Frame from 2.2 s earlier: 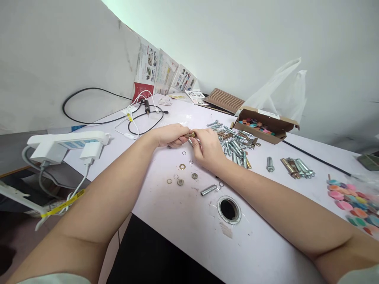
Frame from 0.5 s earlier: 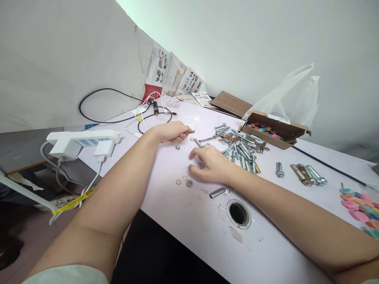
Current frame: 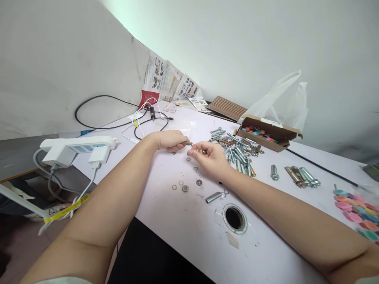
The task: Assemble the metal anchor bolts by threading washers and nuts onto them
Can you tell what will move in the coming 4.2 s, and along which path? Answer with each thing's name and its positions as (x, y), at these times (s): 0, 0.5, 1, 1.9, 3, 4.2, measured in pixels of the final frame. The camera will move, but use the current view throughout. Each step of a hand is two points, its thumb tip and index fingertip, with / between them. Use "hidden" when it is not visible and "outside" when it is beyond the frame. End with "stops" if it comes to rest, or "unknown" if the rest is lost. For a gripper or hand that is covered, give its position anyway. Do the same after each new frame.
brass anchor bolt: (187, 143) (190, 144) (187, 134) (187, 137) (189, 144) (191, 142)
brass flat washer: (192, 146) (193, 144) (188, 134) (188, 137) (190, 144) hidden
small brass ring washer: (174, 187) (174, 187) (174, 187) (165, 188) (194, 143) (194, 141)
brass hex nut: (205, 151) hidden hidden hidden hidden (197, 141)
left hand: (190, 144)/(180, 142) (194, 147)/(181, 145) (194, 134)/(178, 138) (193, 139)/(179, 140) (191, 148)/(181, 145) (197, 141)/(184, 143)
right hand: (187, 152)/(190, 155) (200, 139)/(194, 145) (183, 182)/(182, 181) (165, 192)/(163, 184) (196, 139)/(193, 144) (196, 144)/(195, 139)

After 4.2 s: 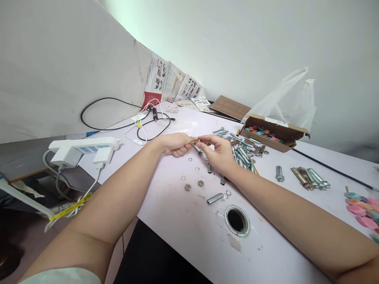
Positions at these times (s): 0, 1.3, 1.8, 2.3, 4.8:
left hand: (199, 142)/(186, 144) (200, 138)/(187, 145) (199, 137)/(184, 143) (197, 136)/(183, 143) (198, 129)/(198, 146)
right hand: (197, 144)/(196, 140) (197, 149)/(204, 156) (200, 152)/(205, 159) (203, 149)/(205, 154) outside

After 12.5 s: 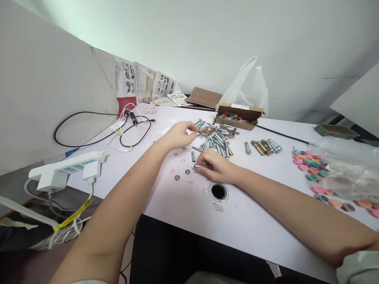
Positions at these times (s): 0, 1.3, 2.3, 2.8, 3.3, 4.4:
silver anchor bolt: hidden (181, 144) (197, 145) stops
left hand: (197, 137)/(197, 134) (181, 146)/(181, 144) (197, 147)/(199, 144) (197, 146)/(199, 144) (196, 147)/(201, 142) (196, 149)/(195, 148)
right hand: (198, 171)/(200, 168) (196, 168)/(194, 166) (206, 151)/(203, 149) (210, 146)/(205, 157) stops

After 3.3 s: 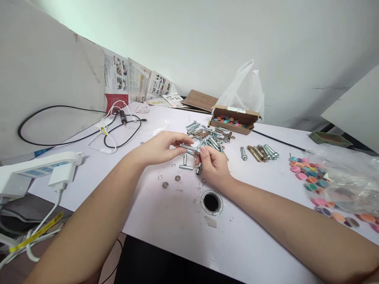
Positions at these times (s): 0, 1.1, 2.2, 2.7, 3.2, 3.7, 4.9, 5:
left hand: (188, 151)/(193, 144) (187, 153)/(187, 151) (192, 152)/(197, 148) (193, 148)/(195, 150) (195, 145)/(185, 158) (197, 156)/(192, 157) (193, 153)/(185, 156) (193, 152)/(183, 156)
right hand: (201, 149)/(198, 163) (202, 148)/(198, 163) (194, 155)/(190, 152) (194, 150)/(193, 163) (193, 156)/(193, 146) (194, 150)/(195, 164) (192, 153)/(193, 162) (189, 156)/(190, 160)

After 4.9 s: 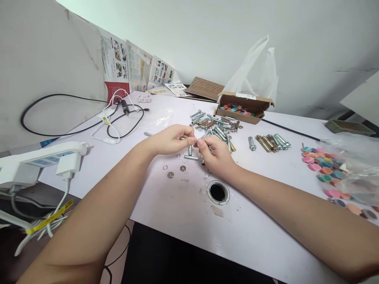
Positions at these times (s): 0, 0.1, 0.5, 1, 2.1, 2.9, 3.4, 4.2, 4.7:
left hand: (198, 141)/(189, 145) (198, 140)/(187, 145) (199, 142)/(193, 149) (200, 142)/(192, 144) (194, 143)/(187, 147) (194, 147)/(186, 149) (198, 148)/(193, 148) (197, 143)/(184, 151) (195, 142)/(181, 151)
right hand: (197, 141)/(198, 152) (195, 145)/(195, 149) (197, 147)/(196, 144) (200, 137)/(198, 151) (194, 149)/(197, 144) (192, 151)/(194, 147) (194, 142)/(196, 156) (192, 147)/(195, 142) (191, 149)/(191, 146)

